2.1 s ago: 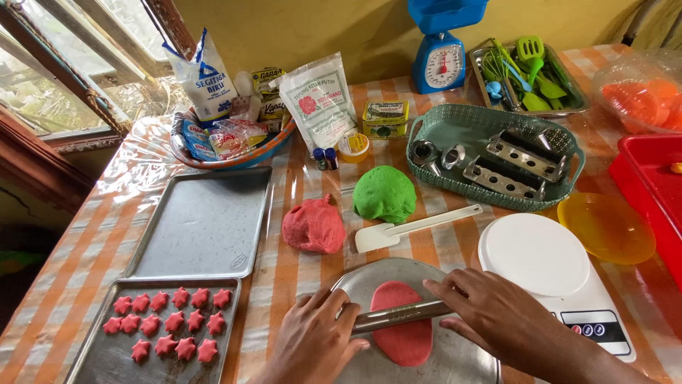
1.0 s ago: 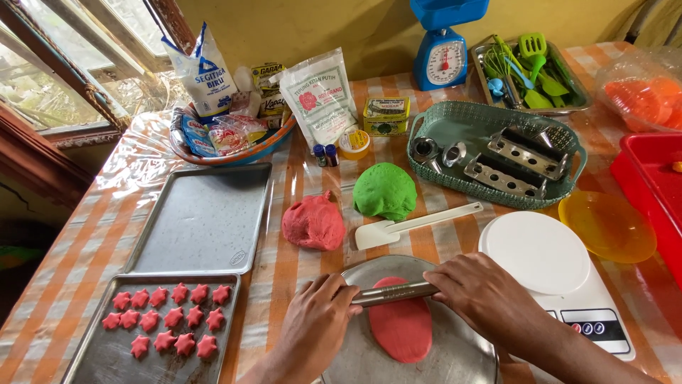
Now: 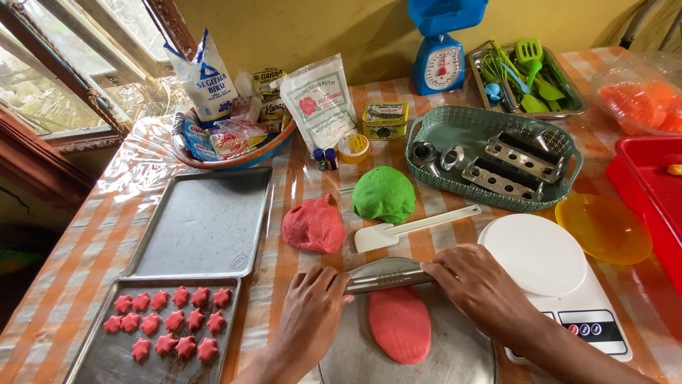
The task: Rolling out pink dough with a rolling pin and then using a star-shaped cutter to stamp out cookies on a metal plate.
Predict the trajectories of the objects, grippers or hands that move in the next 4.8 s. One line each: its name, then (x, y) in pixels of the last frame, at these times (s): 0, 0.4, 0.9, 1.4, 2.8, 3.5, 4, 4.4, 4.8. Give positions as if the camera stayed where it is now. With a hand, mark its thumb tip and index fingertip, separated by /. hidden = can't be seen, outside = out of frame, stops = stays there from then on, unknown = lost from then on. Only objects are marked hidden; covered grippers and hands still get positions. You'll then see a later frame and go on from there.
steel rolling pin: (388, 281) (391, 288) (397, 313) (401, 327) (410, 345) (417, 366) (409, 346) (407, 338) (407, 335)
left hand: (349, 297)/(349, 278) (352, 305)/(352, 282) (347, 327)/(347, 331) (363, 356)/(360, 320) (378, 370)/(365, 346) (375, 358)/(366, 359) (375, 379)/(358, 340) (372, 358)/(362, 343) (373, 362)/(363, 338)
right hand: (448, 282)/(425, 268) (460, 289)/(424, 271) (444, 309)/(427, 295) (451, 339)/(448, 325) (449, 352)/(430, 334) (465, 368)/(457, 356) (457, 361)/(436, 333) (448, 344)/(444, 335) (447, 344)/(445, 333)

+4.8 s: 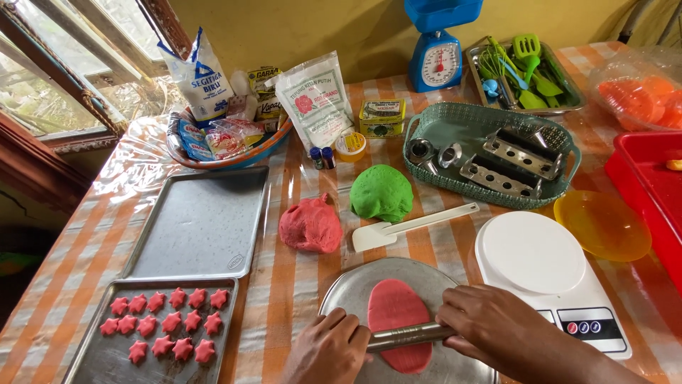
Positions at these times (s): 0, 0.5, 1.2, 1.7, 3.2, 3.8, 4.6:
steel rolling pin: (405, 336) (403, 330) (399, 317) (395, 309) (389, 283) (385, 276) (400, 321)
left hand: (372, 363)/(361, 339) (367, 356)/(357, 332) (362, 340)/(355, 322) (360, 334)/(357, 309) (352, 301)/(351, 284) (346, 294)/(345, 266) (352, 346)/(354, 328)
right hand: (445, 344)/(444, 333) (447, 340)/(439, 325) (442, 324)/(435, 310) (436, 318)/(434, 308) (435, 288)/(420, 266) (459, 276)/(420, 254) (466, 313)/(427, 303)

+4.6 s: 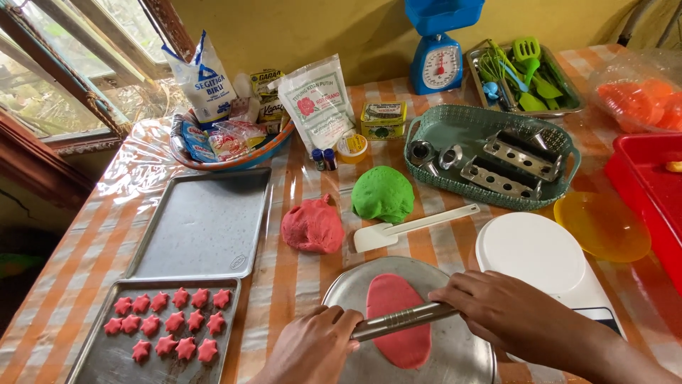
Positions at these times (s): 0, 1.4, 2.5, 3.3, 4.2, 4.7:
steel rolling pin: (401, 320) (405, 345) (406, 343) (392, 307) (394, 301) (397, 304)
flat oval of pink dough: (399, 321) (399, 321) (399, 321) (387, 294) (389, 295) (393, 308)
round metal plate: (407, 336) (407, 336) (407, 336) (393, 314) (395, 314) (400, 324)
left hand: (354, 345)/(356, 327) (375, 377)/(358, 349) (375, 376)/(362, 337) (365, 327)/(358, 304) (357, 326)/(355, 302) (360, 320)/(359, 300)
right hand: (467, 312)/(428, 302) (453, 350)/(454, 341) (445, 354)/(448, 338) (426, 318)/(417, 287) (443, 310)/(436, 296) (439, 307)/(429, 288)

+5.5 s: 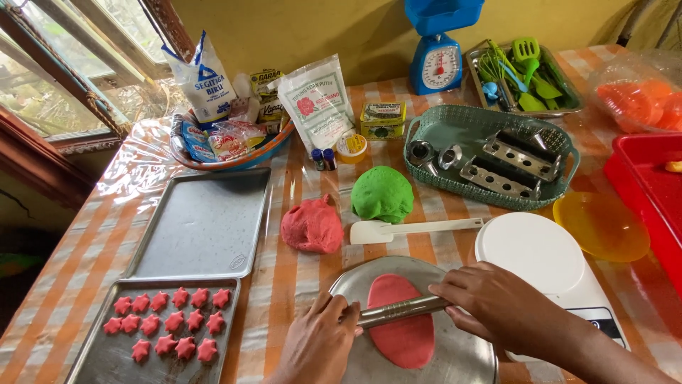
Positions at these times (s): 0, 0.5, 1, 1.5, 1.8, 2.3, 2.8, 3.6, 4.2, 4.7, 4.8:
steel rolling pin: (400, 310) (396, 305) (395, 301) (391, 294) (388, 285) (386, 281) (385, 276) (398, 313) (400, 326) (400, 332) (400, 333)
left hand: (360, 331)/(354, 308) (358, 323)/(359, 305) (357, 324)/(352, 310) (354, 324)/(352, 304) (349, 306)/(346, 296) (342, 296)/(346, 269) (341, 293)/(342, 270) (349, 339)/(350, 322) (354, 356)/(353, 332) (356, 359)/(349, 341) (362, 364)/(355, 323)
right hand: (446, 316)/(428, 295) (438, 313)/(429, 298) (434, 304)/(432, 297) (438, 292)/(427, 282) (448, 284)/(416, 263) (445, 284)/(415, 258) (448, 279)/(420, 258) (459, 313)/(424, 300) (448, 330)/(443, 321) (450, 339)/(443, 328) (446, 336)/(438, 323)

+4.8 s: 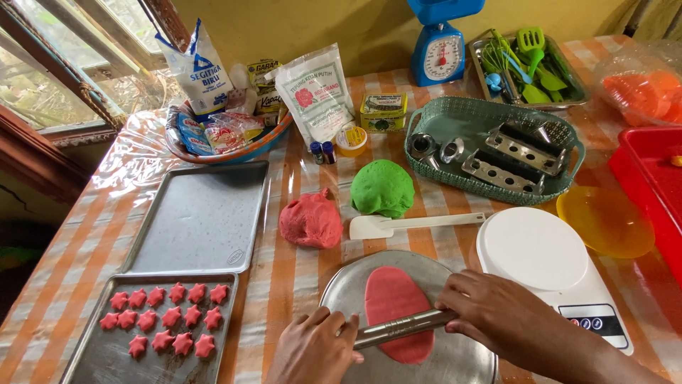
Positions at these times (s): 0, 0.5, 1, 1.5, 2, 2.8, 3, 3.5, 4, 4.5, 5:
steel rolling pin: (401, 329) (404, 340) (407, 349) (409, 355) (411, 362) (410, 343) (410, 343) (406, 333) (404, 327) (403, 319) (400, 311)
left hand: (362, 359)/(355, 318) (365, 375)/(352, 344) (362, 382)/(355, 348) outside/(363, 340) outside/(360, 361) (373, 377)/(361, 343) (375, 373)/(356, 351) (368, 338)/(361, 322) (357, 332)/(362, 324) (356, 327)/(355, 323) (351, 318)/(353, 316)
right hand: (447, 332)/(440, 319) (459, 346)/(445, 326) (476, 336)/(459, 336) (461, 365)/(450, 344) (462, 371)/(447, 343) (455, 345)/(450, 334) (458, 352)/(453, 330) (453, 338)/(442, 314) (447, 335)/(449, 322) (448, 325)/(446, 318) (449, 315)/(439, 305)

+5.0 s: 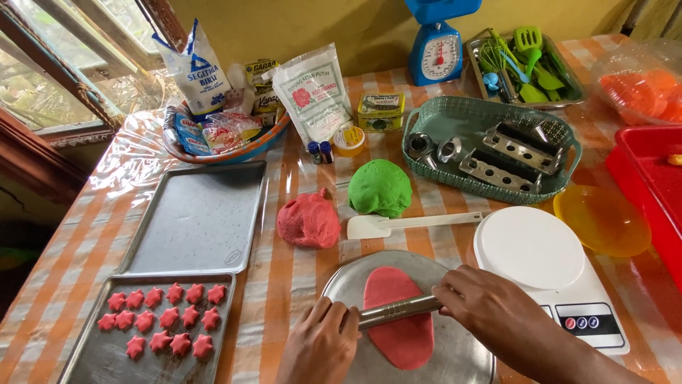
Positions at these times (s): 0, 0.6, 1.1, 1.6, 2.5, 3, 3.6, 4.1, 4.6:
steel rolling pin: (397, 310) (394, 301) (391, 295) (389, 285) (382, 268) (383, 267) (386, 280) (388, 288) (390, 298)
left hand: (348, 318)/(350, 316) (347, 322)/(346, 311) (347, 316)/(346, 304) (347, 313)/(347, 292) (339, 292)/(336, 258) (336, 290)/(340, 263) (338, 305)/(344, 287) (338, 316)/(348, 279) (340, 312)/(348, 287)
right hand: (446, 314)/(435, 304) (441, 300)/(437, 294) (445, 291)/(430, 286) (440, 281)/(426, 273) (442, 269)/(411, 238) (461, 267)/(418, 246) (442, 281)/(413, 257) (442, 286)/(414, 259) (447, 296)/(414, 270)

